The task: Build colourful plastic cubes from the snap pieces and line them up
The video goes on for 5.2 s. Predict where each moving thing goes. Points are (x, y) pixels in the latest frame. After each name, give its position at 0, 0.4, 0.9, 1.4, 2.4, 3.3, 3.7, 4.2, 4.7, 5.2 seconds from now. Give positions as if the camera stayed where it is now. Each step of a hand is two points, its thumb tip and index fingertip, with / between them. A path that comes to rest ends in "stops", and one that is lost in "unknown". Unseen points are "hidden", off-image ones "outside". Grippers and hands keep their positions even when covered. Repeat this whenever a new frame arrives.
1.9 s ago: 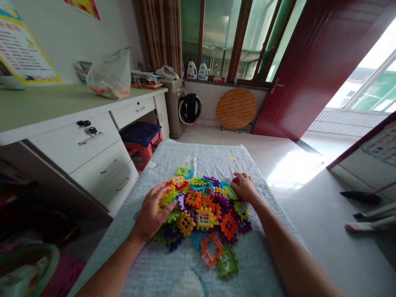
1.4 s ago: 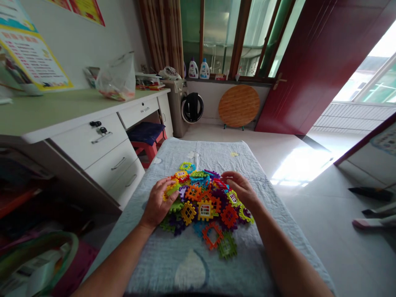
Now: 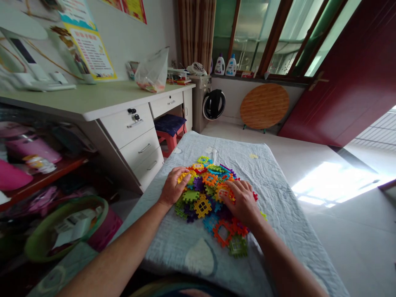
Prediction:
yellow window snap piece: (222, 193) (215, 190) (214, 194) (226, 191) (226, 193) (230, 186) (261, 184) (263, 183) (267, 171) (269, 173)
left hand: (189, 175)/(189, 172) (186, 173)/(187, 172) (176, 168)/(184, 170) (179, 169)/(185, 170) (180, 169)/(186, 170) (181, 169)/(186, 170) (182, 169)/(186, 170) (183, 171)/(186, 171) (185, 172)/(188, 172) (188, 172)/(190, 171)
right hand: (223, 195)/(221, 184) (213, 206)/(211, 189) (219, 198)/(214, 191) (230, 189)/(229, 183) (222, 200)/(224, 185) (230, 192)/(234, 179) (259, 186)/(263, 178) (262, 188)/(261, 179) (268, 176)/(267, 166) (272, 178)/(269, 167)

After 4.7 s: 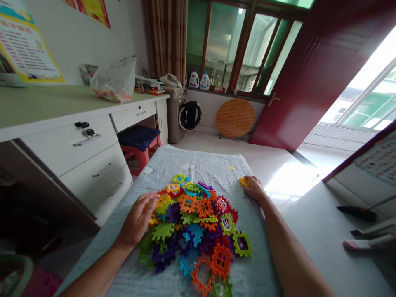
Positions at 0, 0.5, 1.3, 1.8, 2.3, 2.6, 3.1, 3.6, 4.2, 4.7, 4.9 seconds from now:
right hand: (245, 187)/(244, 177) (249, 189)/(246, 178) (249, 188)/(247, 175) (246, 183)/(250, 172) (243, 181)/(245, 174) (242, 181)/(246, 174) (243, 181)/(250, 173) (254, 181)/(261, 173) (252, 183)/(257, 175) stops

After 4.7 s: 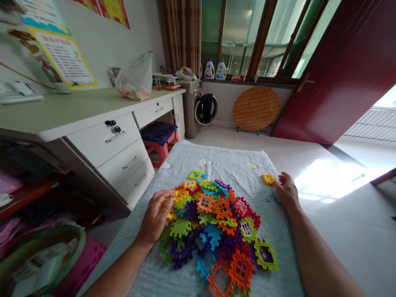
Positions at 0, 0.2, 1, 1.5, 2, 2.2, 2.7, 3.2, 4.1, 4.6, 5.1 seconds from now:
purple window snap piece: hidden hidden hidden hidden hidden hidden (233, 207) (233, 207) (239, 196) (249, 187) (247, 185)
left hand: (171, 199)/(175, 197) (173, 198)/(176, 196) (175, 195)/(177, 192) (198, 175)/(203, 171) (204, 181)/(205, 182) (202, 189)/(206, 190) (179, 183)/(180, 183) (175, 179)/(179, 180) stops
right hand: (274, 181)/(280, 173) (274, 181)/(280, 173) (275, 181)/(280, 173) (215, 187)/(214, 177) (232, 202)/(225, 201) (229, 188)/(226, 184) (232, 190)/(227, 177) (234, 191)/(229, 188) (238, 203)/(231, 193) (256, 190)/(250, 179) (253, 190)/(245, 182)

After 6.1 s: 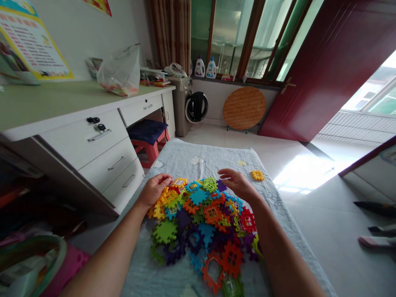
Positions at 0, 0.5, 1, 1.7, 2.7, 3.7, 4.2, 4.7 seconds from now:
purple window snap piece: (240, 181) (240, 181) (240, 181) hidden (238, 178) (239, 171) (240, 170) hidden
solid dark purple snap piece: (221, 186) (222, 184) (229, 187) (230, 178) (224, 171) stops
right hand: (223, 184)/(217, 175) (227, 186)/(222, 185) (240, 179)/(238, 176) (231, 184)/(227, 175) (239, 184)/(236, 176) (240, 178)/(237, 171) (242, 177)/(237, 170) (226, 175)/(224, 167)

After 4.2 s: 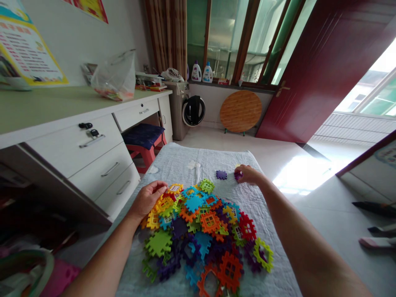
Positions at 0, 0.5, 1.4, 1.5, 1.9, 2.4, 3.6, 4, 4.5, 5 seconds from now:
lime green window snap piece: (206, 186) (206, 186) (206, 186) (206, 186) (206, 186) (207, 186) (204, 183) (218, 179) (219, 186) (215, 165)
right hand: (239, 181)/(235, 174) (223, 179)/(221, 171) (226, 179)/(225, 171) (226, 181)/(224, 173) (226, 179)/(225, 171) (211, 193)/(204, 184) (205, 190)/(205, 178) (222, 185)/(215, 175) (220, 193)/(216, 181) (214, 172)/(214, 160)

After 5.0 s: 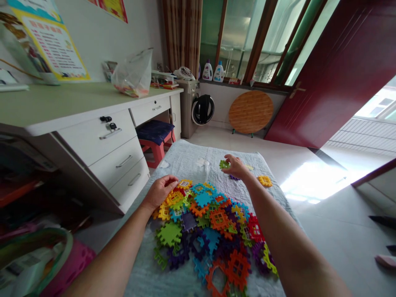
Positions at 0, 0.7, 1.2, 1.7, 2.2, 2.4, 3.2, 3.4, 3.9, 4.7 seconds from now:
lime green window snap piece: (225, 164) (220, 171) stops
right hand: (223, 171)/(224, 159) (221, 176)/(220, 162) (223, 179)/(221, 166) (223, 177)/(219, 165) (223, 177)/(220, 163) (232, 172)/(228, 160) (234, 176)/(230, 163) (238, 166)/(236, 158) (243, 186)/(238, 178) (239, 206)/(235, 195)

